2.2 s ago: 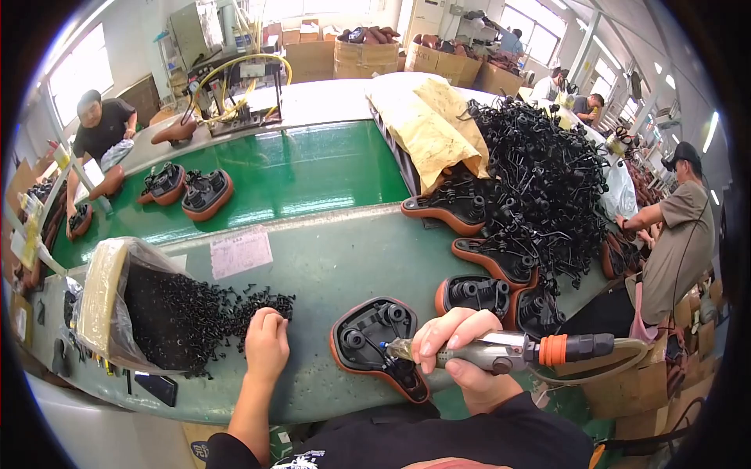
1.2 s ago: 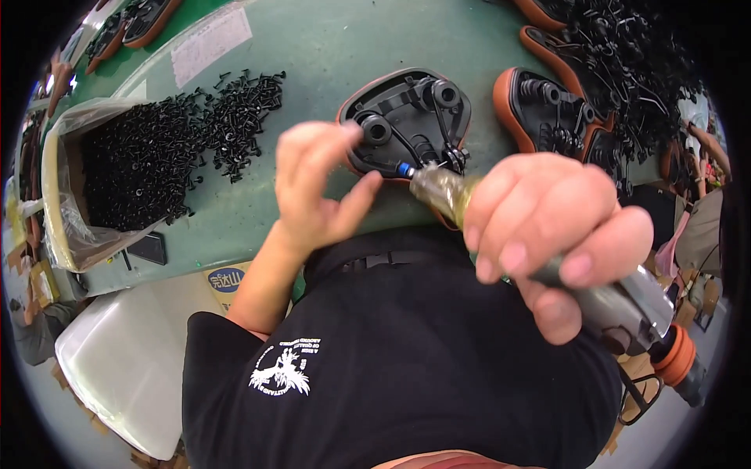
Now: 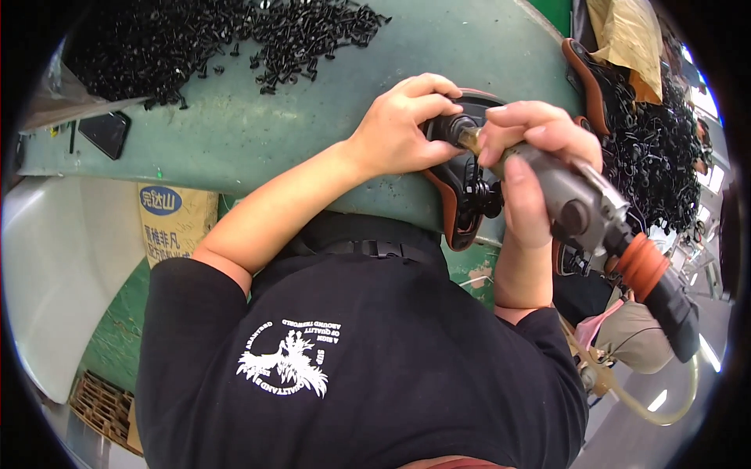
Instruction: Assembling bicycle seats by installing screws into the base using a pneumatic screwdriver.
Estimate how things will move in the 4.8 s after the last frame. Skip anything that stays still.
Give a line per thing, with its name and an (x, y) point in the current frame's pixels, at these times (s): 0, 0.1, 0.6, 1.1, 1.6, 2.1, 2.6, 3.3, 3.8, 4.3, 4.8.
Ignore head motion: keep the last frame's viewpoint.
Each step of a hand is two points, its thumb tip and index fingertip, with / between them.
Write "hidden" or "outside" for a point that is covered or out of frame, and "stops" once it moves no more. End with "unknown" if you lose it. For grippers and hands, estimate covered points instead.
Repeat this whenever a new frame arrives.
pneumatic screwdriver with orange collar: (569, 197) (583, 234) (590, 348) (615, 336) (606, 343) (623, 316) (602, 248) (574, 283) (526, 205) (546, 217) (587, 246)
brown bicycle seat with black base: (467, 152) (467, 156) (463, 156) (463, 156) (463, 156) (441, 160) (436, 172) outside hidden hidden hidden
brown bicycle seat with black base: (575, 197) (575, 197) (575, 197) (575, 197) (575, 197) (575, 197) (575, 197) (575, 197) (529, 167) (489, 172) (494, 186)
left hand: (456, 146)/(454, 113) (445, 159)/(445, 124) (364, 46)/(362, 41) (495, 220)/(509, 213) (504, 216)/(506, 220) (475, 149)/(509, 131) (485, 157)/(498, 133) outside (357, 50)/(351, 42) (419, 52)/(411, 46) (485, 177)/(493, 169)
right hand: (505, 161)/(537, 125) (530, 212)/(563, 177) (579, 411)/(613, 370) (600, 371)/(623, 346) (585, 361)/(608, 346) (609, 303)/(632, 288) (569, 199)/(596, 198) (559, 259)/(570, 255) (498, 201)/(510, 190) (547, 231)/(554, 220) (636, 276)/(660, 262)

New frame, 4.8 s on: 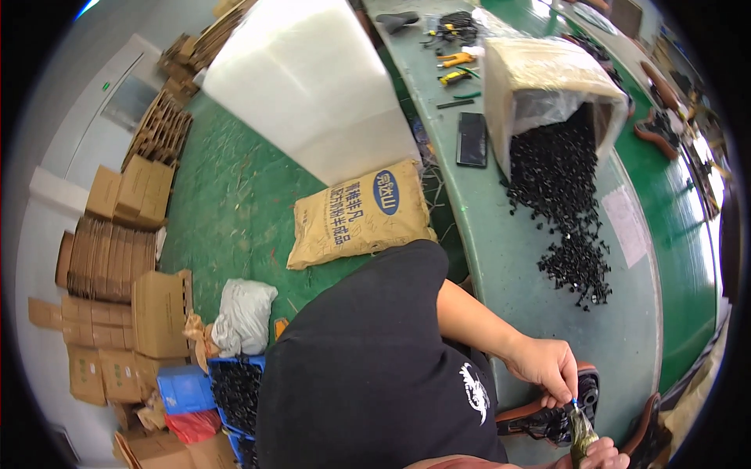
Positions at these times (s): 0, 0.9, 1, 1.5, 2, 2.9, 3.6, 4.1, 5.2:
pneumatic screwdriver with orange collar: (587, 448) outside outside (600, 455) (600, 439) (590, 467) outside outside outside
brown bicycle seat with black base: (561, 410) (565, 406) (561, 406) (559, 408) (554, 408) (545, 409) (564, 418) (564, 418) (542, 411)
left hand: (564, 401)/(568, 403) (565, 389)/(606, 382) (570, 390)/(600, 384) (570, 390)/(593, 382) (569, 393)/(594, 384) (548, 383)/(567, 371) (556, 435)/(562, 439) (550, 437)/(556, 441) (556, 412)/(575, 411)
right hand: outside outside outside (602, 429)/(618, 434) (601, 410)/(614, 417) (579, 464)/(609, 457) outside outside (590, 435)/(597, 440)

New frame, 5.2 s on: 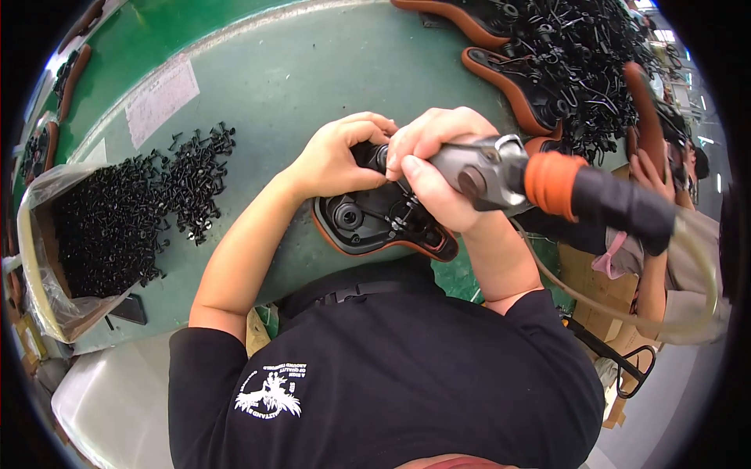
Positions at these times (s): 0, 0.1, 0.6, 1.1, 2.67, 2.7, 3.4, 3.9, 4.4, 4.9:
pneumatic screwdriver with orange collar: (487, 174) (482, 167) (513, 149) (463, 140) (504, 313) (509, 317) (459, 261) (414, 257) (373, 246) (410, 299)
brown bicycle seat with black base: (375, 205) (376, 207) (139, 41) (139, 41) hidden hidden hidden hidden hidden hidden
brown bicycle seat with black base: (655, 123) (655, 123) (655, 123) (456, 100) (357, 186) (357, 186) (381, 181) (388, 184) (386, 184) (372, 201)
left hand: (380, 178)/(383, 146) (381, 180)/(384, 149) (134, 78)/(124, 80) (220, 166)/(216, 162) (365, 247)/(372, 235) (362, 247)/(368, 236) (347, 176)/(330, 153) (350, 181)/(337, 157) (360, 184)/(341, 158) (346, 231)/(326, 202)
right hand: (407, 158)/(416, 152) (405, 159)/(415, 129) (474, 146)/(482, 131) (426, 147)/(432, 137) (523, 336)/(548, 278) (517, 337)/(540, 277) (456, 254)/(458, 222) (423, 255)/(404, 213) (369, 233)/(357, 211) (405, 307)/(414, 283)

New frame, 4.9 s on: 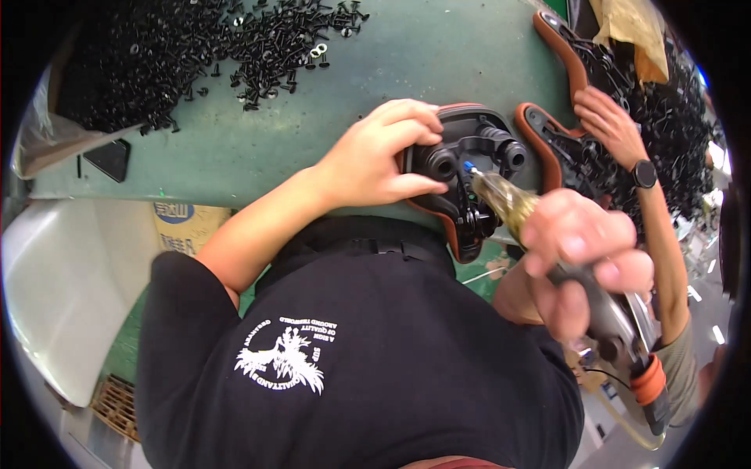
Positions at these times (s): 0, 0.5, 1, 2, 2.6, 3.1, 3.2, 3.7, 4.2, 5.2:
pneumatic screwdriver with orange collar: (587, 287) (612, 314) (621, 338) (612, 272) (602, 225) (570, 201) (557, 178) (514, 207) (607, 340) (627, 279)
brown bicycle seat with black base: (460, 166) (450, 159) (450, 159) (496, 194) (492, 189) hidden hidden hidden hidden hidden
brown bicycle seat with black base: (561, 155) (561, 155) (561, 155) (561, 155) (561, 155) (561, 155) (564, 164) (458, 135) (659, 256) (489, 152)
left hand: (432, 180)/(435, 142) (393, 78)/(398, 76) (485, 239)/(509, 231) (469, 156)/(485, 136) (472, 155)/(485, 130) outside (334, 16)/outside (329, 34)/(327, 27) (427, 172)/(431, 158) (435, 129)/(435, 88)
right hand: (561, 292)/(613, 277) (605, 337)/(640, 325) (601, 367)/(639, 349) (585, 239)/(617, 231) (563, 190)/(591, 170) (542, 180)/(551, 177) (533, 162)/(543, 157) (494, 236)/(489, 210) (585, 357)/(625, 347) (594, 271)/(641, 261)

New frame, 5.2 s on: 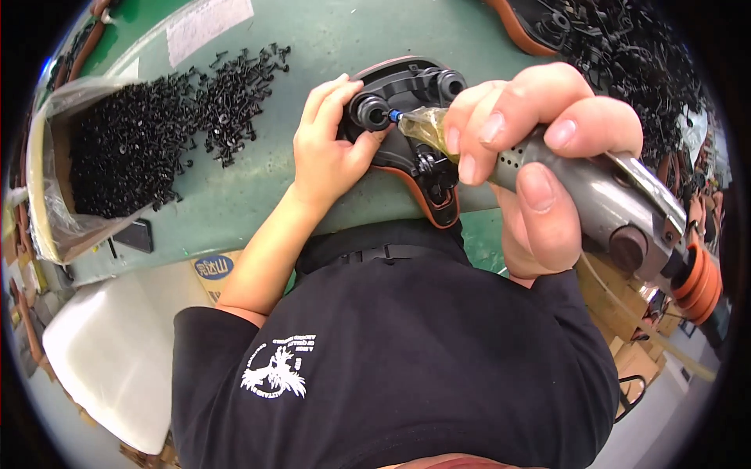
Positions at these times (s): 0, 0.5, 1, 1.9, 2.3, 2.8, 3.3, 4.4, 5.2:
pneumatic screwdriver with orange collar: (575, 188) (445, 195) (387, 181) (625, 241) (630, 259) (630, 246) (580, 198) (569, 175) (579, 185)
brown bicycle seat with black base: (408, 123) (397, 130) (393, 132) (423, 140) (423, 140) (423, 160) (420, 160) outside hidden
left hand: (380, 123)/(359, 87) (383, 130)/(369, 93) (385, 126)/(368, 95) (331, 75)/(327, 71) (442, 198)/(456, 175) (410, 126)/(424, 78) (420, 128)/(422, 102) outside/(156, 1) (290, 102)/(293, 104)
right hand: (530, 197)/(572, 150) (427, 188)/(423, 143) (366, 165)/(361, 130) (609, 253)/(654, 224) (619, 301)/(664, 265) (593, 236)/(648, 226) (515, 162)/(548, 141) (545, 164)/(554, 154) (544, 195)/(550, 162)

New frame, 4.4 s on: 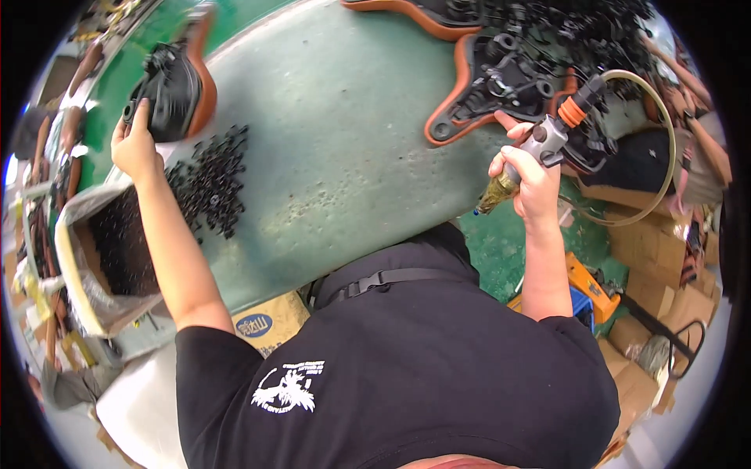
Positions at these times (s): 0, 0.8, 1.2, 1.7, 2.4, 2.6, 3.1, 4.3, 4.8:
pneumatic screwdriver with orange collar: (534, 150) (537, 157) (499, 221) (484, 269) (475, 180) (464, 189) (361, 248) (341, 316) (461, 289)
brown bicycle seat with black base: (174, 88) (72, 150) hidden hidden hidden hidden hidden hidden hidden
brown bicycle seat with black base: (499, 84) (499, 84) (499, 84) (499, 84) (361, 168) (364, 166) (373, 169) stops
left hand: (140, 101)/(134, 105) (259, 170)/(263, 170) (361, 212)/(372, 202) (363, 242)/(373, 221) (338, 177)/(316, 152) (340, 174)/(323, 148) (346, 174)/(324, 155) (294, 161)/(282, 154) (239, 137)/(229, 137)
right hand: (506, 149)/(512, 135) (504, 181)/(502, 146) (508, 247)/(523, 200) (488, 324)/(504, 281) (397, 131)/(393, 80) (401, 178)/(393, 107) (342, 239)/(328, 222) (371, 445)/(296, 356) (510, 389)/(476, 285)

